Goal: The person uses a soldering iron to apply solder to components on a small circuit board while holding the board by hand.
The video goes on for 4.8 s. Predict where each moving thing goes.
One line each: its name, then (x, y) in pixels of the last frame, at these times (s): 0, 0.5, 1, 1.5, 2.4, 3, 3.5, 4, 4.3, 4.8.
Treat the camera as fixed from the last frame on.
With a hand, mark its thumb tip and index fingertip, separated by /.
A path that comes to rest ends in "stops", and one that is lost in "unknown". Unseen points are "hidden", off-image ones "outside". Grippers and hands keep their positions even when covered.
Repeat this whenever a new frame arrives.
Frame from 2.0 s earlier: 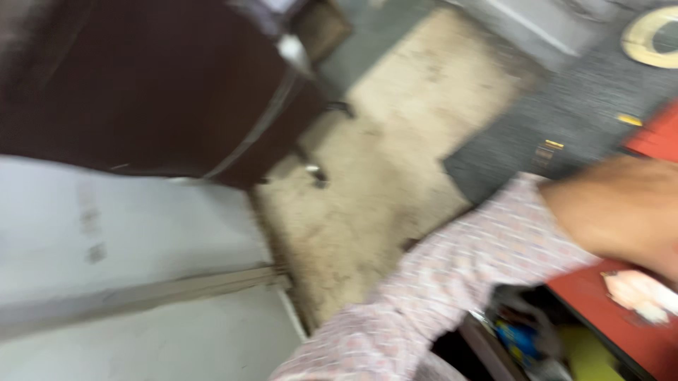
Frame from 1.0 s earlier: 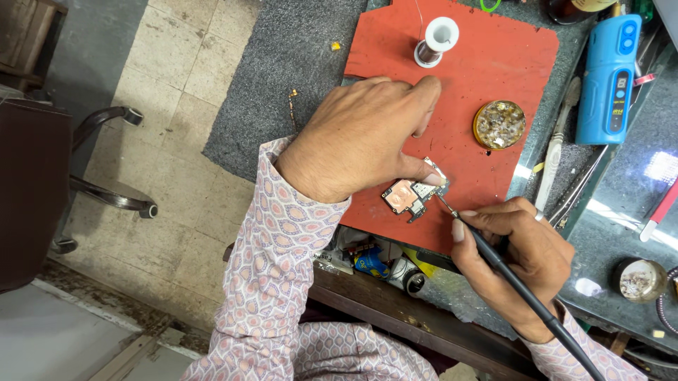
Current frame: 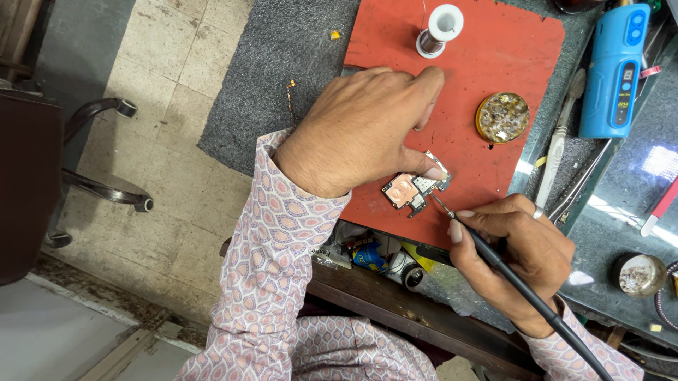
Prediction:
black soldering iron: (502, 270) (502, 270) (502, 268) (502, 268) (503, 266) (502, 265) (504, 270) (525, 279) (510, 267) (507, 265)

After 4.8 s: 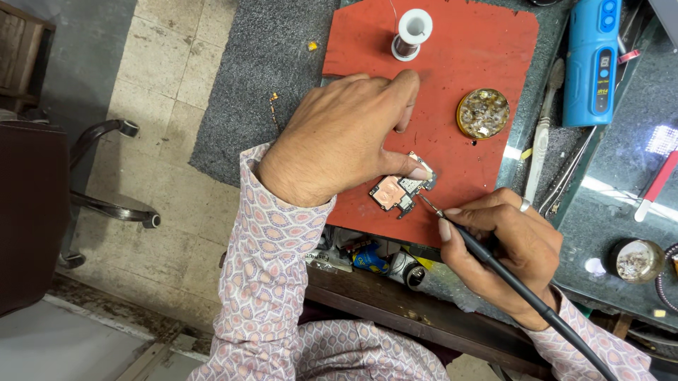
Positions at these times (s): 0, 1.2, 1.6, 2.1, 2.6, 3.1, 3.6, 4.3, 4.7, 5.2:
right hand: (445, 222)/(460, 216) (442, 222)/(457, 214) (441, 221)/(458, 213) (442, 221)/(458, 213) (441, 221)/(456, 214) (443, 221)/(458, 215) (441, 220)/(459, 213) (442, 219)/(457, 214) (442, 220)/(457, 215) (455, 214)/(473, 211)

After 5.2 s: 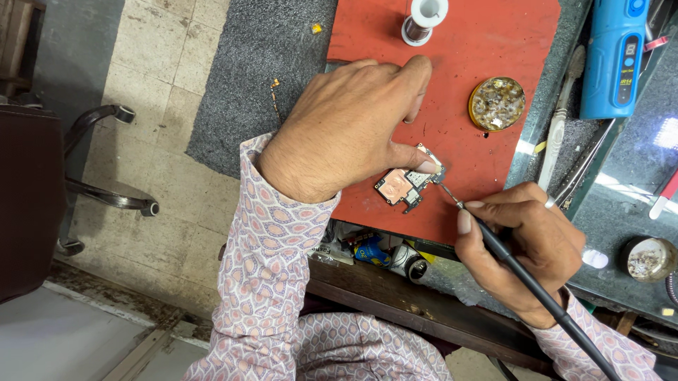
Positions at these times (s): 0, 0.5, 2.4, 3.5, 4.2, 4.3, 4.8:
black soldering iron: (511, 261) (506, 260) hidden (498, 264) (496, 265) (496, 265) (477, 272)
right hand: (465, 210)/(484, 207) (458, 213)/(477, 208) outside (452, 218)/(467, 208) (449, 219)/(466, 209) (448, 218)/(466, 209) (438, 225)/(449, 217)

